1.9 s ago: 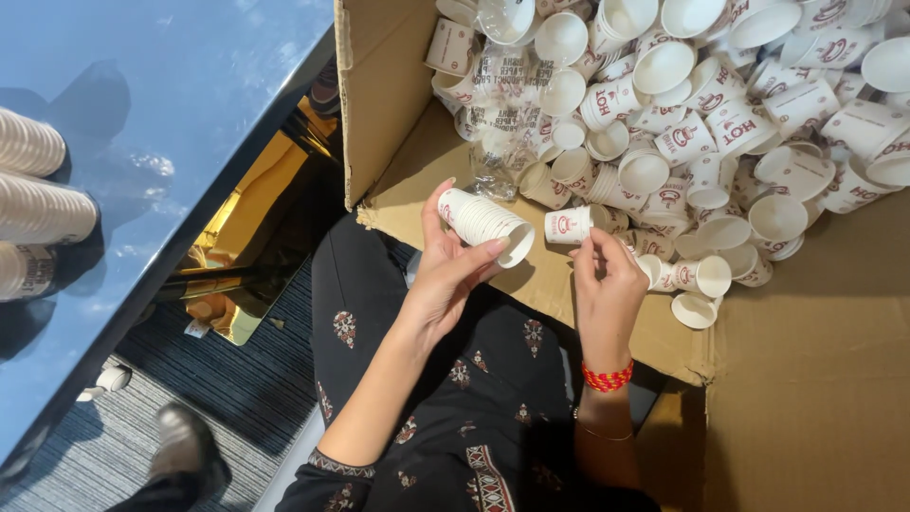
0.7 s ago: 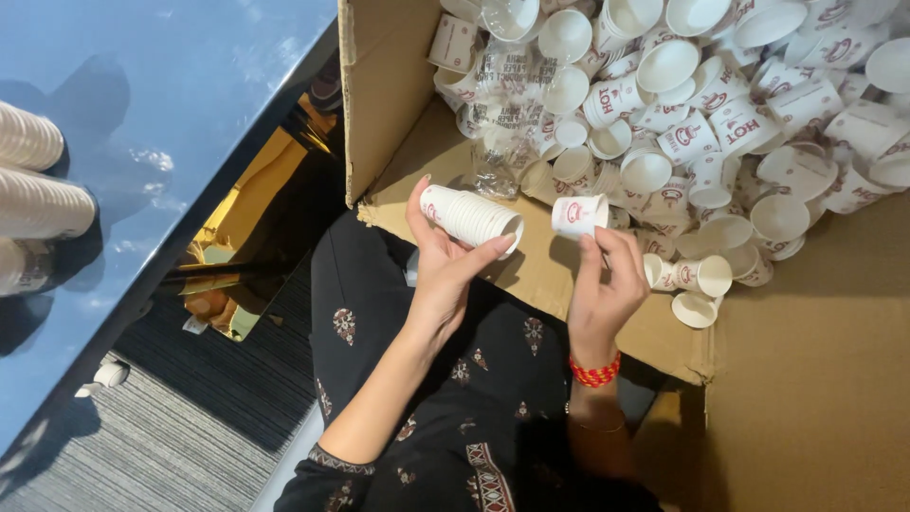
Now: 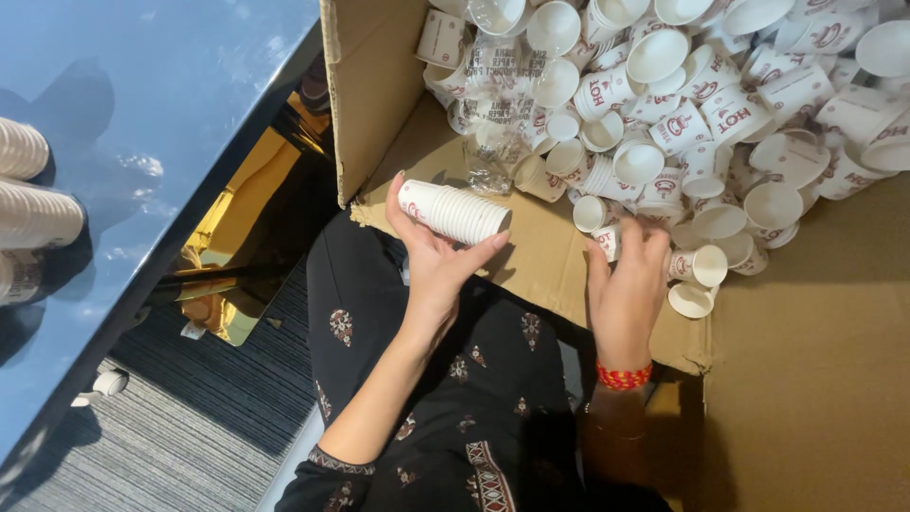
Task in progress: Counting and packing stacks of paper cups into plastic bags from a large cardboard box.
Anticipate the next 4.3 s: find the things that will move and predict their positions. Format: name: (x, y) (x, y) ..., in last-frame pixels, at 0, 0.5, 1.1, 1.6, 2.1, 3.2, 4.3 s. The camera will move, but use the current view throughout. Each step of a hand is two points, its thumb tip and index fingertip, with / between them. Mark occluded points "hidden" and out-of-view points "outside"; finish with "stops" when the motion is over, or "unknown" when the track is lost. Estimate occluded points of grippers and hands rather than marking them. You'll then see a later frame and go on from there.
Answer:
tall stack of paper cups: (454, 212) (461, 217) (481, 222) (455, 215) (456, 214) (461, 217) (498, 237)
white paper cup: (609, 242) (567, 226) (527, 246) hidden hidden hidden hidden
left hand: (500, 244)/(405, 175) (503, 252)/(418, 178) (517, 266)/(436, 175) (496, 251)/(407, 178) (497, 249)/(406, 178) (496, 246)/(408, 179) (506, 290)/(448, 169)
right hand: (595, 238)/(624, 213) (567, 250)/(577, 249) (513, 274)/(522, 265) (525, 246)/(554, 201) (558, 238)/(553, 234) (582, 294)/(600, 297) (608, 258)/(618, 256)

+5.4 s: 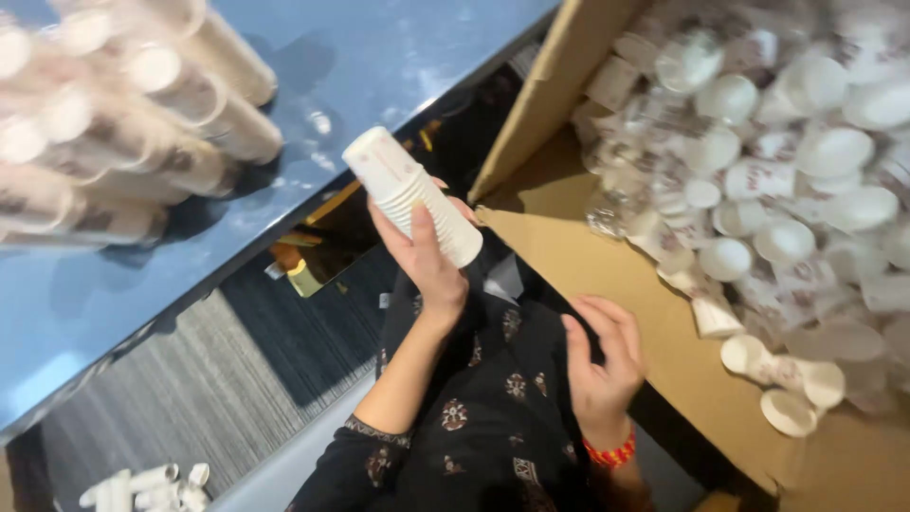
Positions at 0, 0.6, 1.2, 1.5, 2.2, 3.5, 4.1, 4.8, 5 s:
tall stack of paper cups: (412, 196) (196, 174) (191, 180) (203, 182) (203, 182) (193, 175) (202, 170) stops
white paper cup: hidden hidden hidden (715, 236) (707, 263) hidden hidden hidden hidden
clear printed plastic bag: (626, 178) (626, 178) (626, 178) (626, 178) (626, 178) (626, 178) (626, 178) (485, 303) (468, 313)
left hand: (419, 201)/(398, 166) (234, 173)/(158, 189) (240, 200)/(147, 239) (352, 274)/(295, 283) (574, 344)/(578, 318) (183, 139)/(107, 123) (370, 271)/(345, 268) (428, 202)/(462, 153) (385, 246)/(404, 218)
right hand: (571, 317)/(578, 302) (618, 286)/(630, 271) (665, 266)/(705, 258) (693, 270)/(705, 260) (731, 283)/(740, 274) (611, 266)/(621, 246) (692, 140)/(722, 106) (530, 222)/(519, 236) (427, 195)/(421, 206)

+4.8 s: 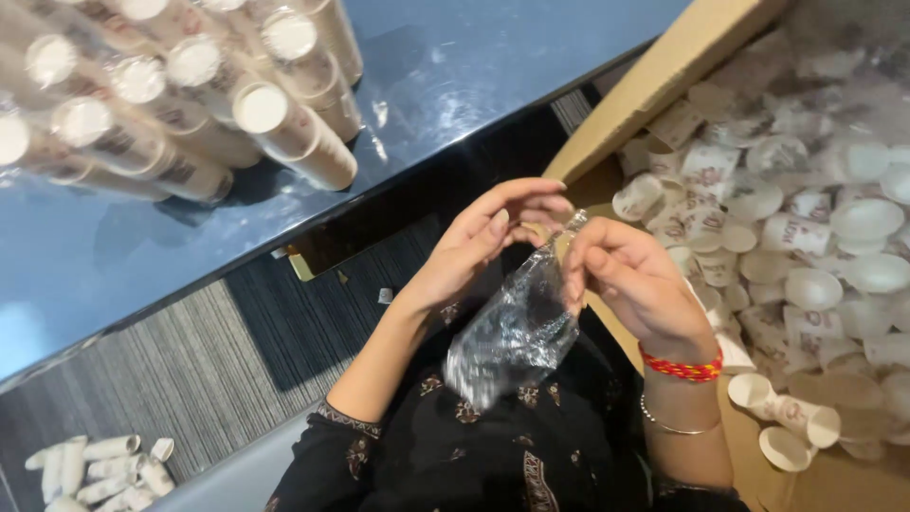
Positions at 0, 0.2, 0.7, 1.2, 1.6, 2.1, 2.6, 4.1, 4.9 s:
tall stack of paper cups: (294, 135) (294, 135) (294, 135) (294, 135) (294, 135) (321, 147) (415, 250) (561, 317) (572, 342)
clear printed plastic bag: (515, 324) (498, 330) (215, 255) (231, 175) (257, 110) (339, 137) (427, 276) (568, 322) (564, 340)
left hand: (506, 216)/(542, 179) (446, 248)/(464, 226) (240, 232)/(190, 166) (240, 130)/(228, 114) (242, 148)/(240, 155) (293, 176)/(291, 179) (388, 229)/(389, 227) (571, 322)/(569, 282) (589, 351)/(591, 313)
right hand: (593, 255)/(577, 266) (496, 209)/(487, 218) (322, 127)/(320, 146) (321, 112)/(332, 121) (327, 141)/(336, 147) (356, 166)/(351, 152) (455, 196)/(459, 194) (555, 397)/(576, 347) (573, 390)/(589, 348)

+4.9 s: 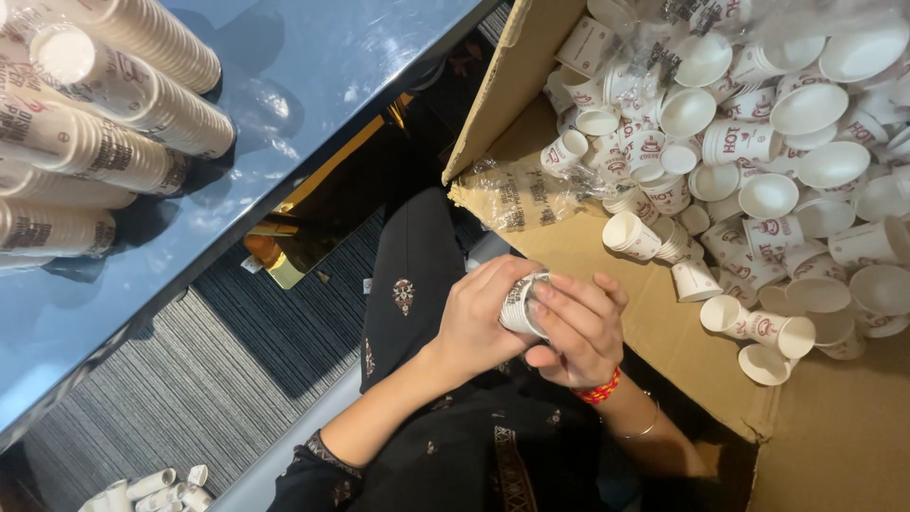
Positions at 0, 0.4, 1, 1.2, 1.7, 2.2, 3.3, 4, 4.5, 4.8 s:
tall stack of paper cups: (523, 306) (522, 304) (500, 290) (402, 245) (54, 219) (111, 233) stops
clear printed plastic bag: (523, 302) (521, 300) (503, 286) (407, 243) (57, 218) (111, 233) stops
clear printed plastic bag: (520, 196) (520, 196) (520, 196) (520, 196) (520, 196) (520, 196) (574, 238) hidden hidden hidden
short stack of paper cups: (631, 236) (631, 236) (631, 236) (631, 236) (631, 236) (631, 236) (631, 236) (631, 236) (651, 248) (634, 226)
white paper cup: (695, 280) (695, 280) (695, 280) (695, 280) (695, 280) (695, 280) (695, 280) (695, 280) (683, 264) (675, 253)
left hand: (546, 309)/(535, 270) (540, 306)/(535, 269) (516, 322)/(503, 263) (421, 276)/(370, 226) (167, 234)/(148, 210) (221, 279)/(215, 233) (520, 303)/(519, 294) (612, 302)/(617, 286) (638, 249)/(632, 245) (618, 219)/(627, 228)
right hand: (531, 356)/(540, 307) (526, 334)/(524, 306) (501, 321)/(506, 295) (543, 303)/(580, 271) (604, 276)/(647, 246) (610, 262)/(650, 237) (591, 272)/(596, 259) (834, 326)/(856, 314) (645, 273)/(685, 225) (675, 266)/(703, 241)

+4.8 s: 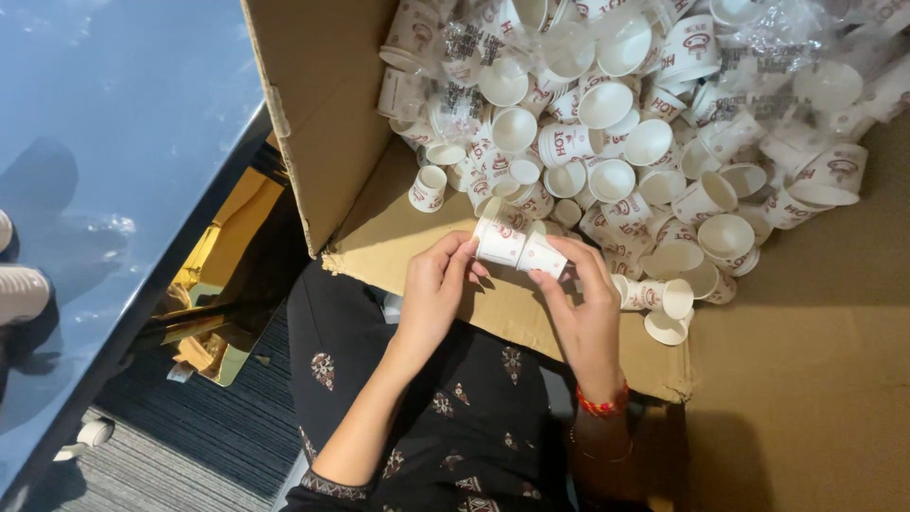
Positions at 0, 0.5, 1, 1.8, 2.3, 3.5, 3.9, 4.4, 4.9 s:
short stack of paper cups: (499, 242) (439, 222) (457, 232) (440, 236) (457, 237) (463, 250) (464, 254) (478, 232) (479, 239)
white paper cup: (543, 256) (503, 258) (503, 258) (503, 258) (503, 258) hidden hidden hidden hidden
few nested paper cups: hidden hidden hidden (579, 246) (581, 238) (530, 245) hidden hidden hidden
left hand: (474, 244)/(490, 248) (442, 244)/(436, 240) (436, 243)/(447, 240) (406, 238)/(422, 238) (424, 244)/(442, 237) (436, 260)/(447, 252) (453, 269)/(460, 257) (448, 247)/(460, 240) (451, 252)/(467, 245)
right hand: (534, 274)/(551, 245) (568, 256)/(581, 230) (533, 263)/(545, 229) (569, 242)/(597, 217) (580, 249)/(606, 214) (522, 255)/(570, 208) (478, 265)/(481, 232) (572, 255)/(606, 248) (585, 260)/(586, 250)

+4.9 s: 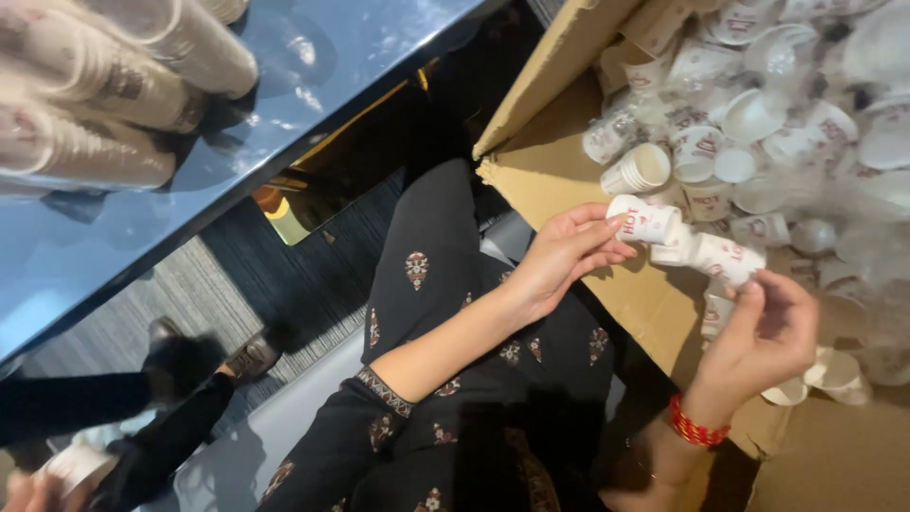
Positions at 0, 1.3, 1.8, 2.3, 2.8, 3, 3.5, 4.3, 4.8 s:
short stack of paper cups: (643, 222) (650, 244) (605, 196) (606, 200) (625, 221) (623, 219) (645, 255) (627, 262) (642, 266)
white paper cup: (728, 262) (685, 249) hidden hidden hidden hidden hidden hidden hidden
white paper cup: hidden hidden (664, 232) (687, 233) (676, 253) (718, 273) (663, 260) hidden hidden
white paper cup: hidden hidden hidden hidden hidden hidden hidden (674, 251) (663, 269)
left hand: (615, 222)/(628, 222) (629, 253)/(632, 249) (589, 204)/(589, 199) (588, 204)/(592, 201) (607, 225)/(608, 220) (604, 224)/(607, 220) (623, 268)/(619, 245) (636, 289)/(631, 248) (635, 298)/(638, 221)
right hand: (751, 290)/(759, 281) (665, 253)/(717, 228) (664, 245)/(670, 238) (688, 254)/(697, 247) (634, 267)/(692, 222) (698, 269)/(719, 241) (645, 255)/(635, 231) (653, 266)/(679, 261) (655, 278)/(680, 238)

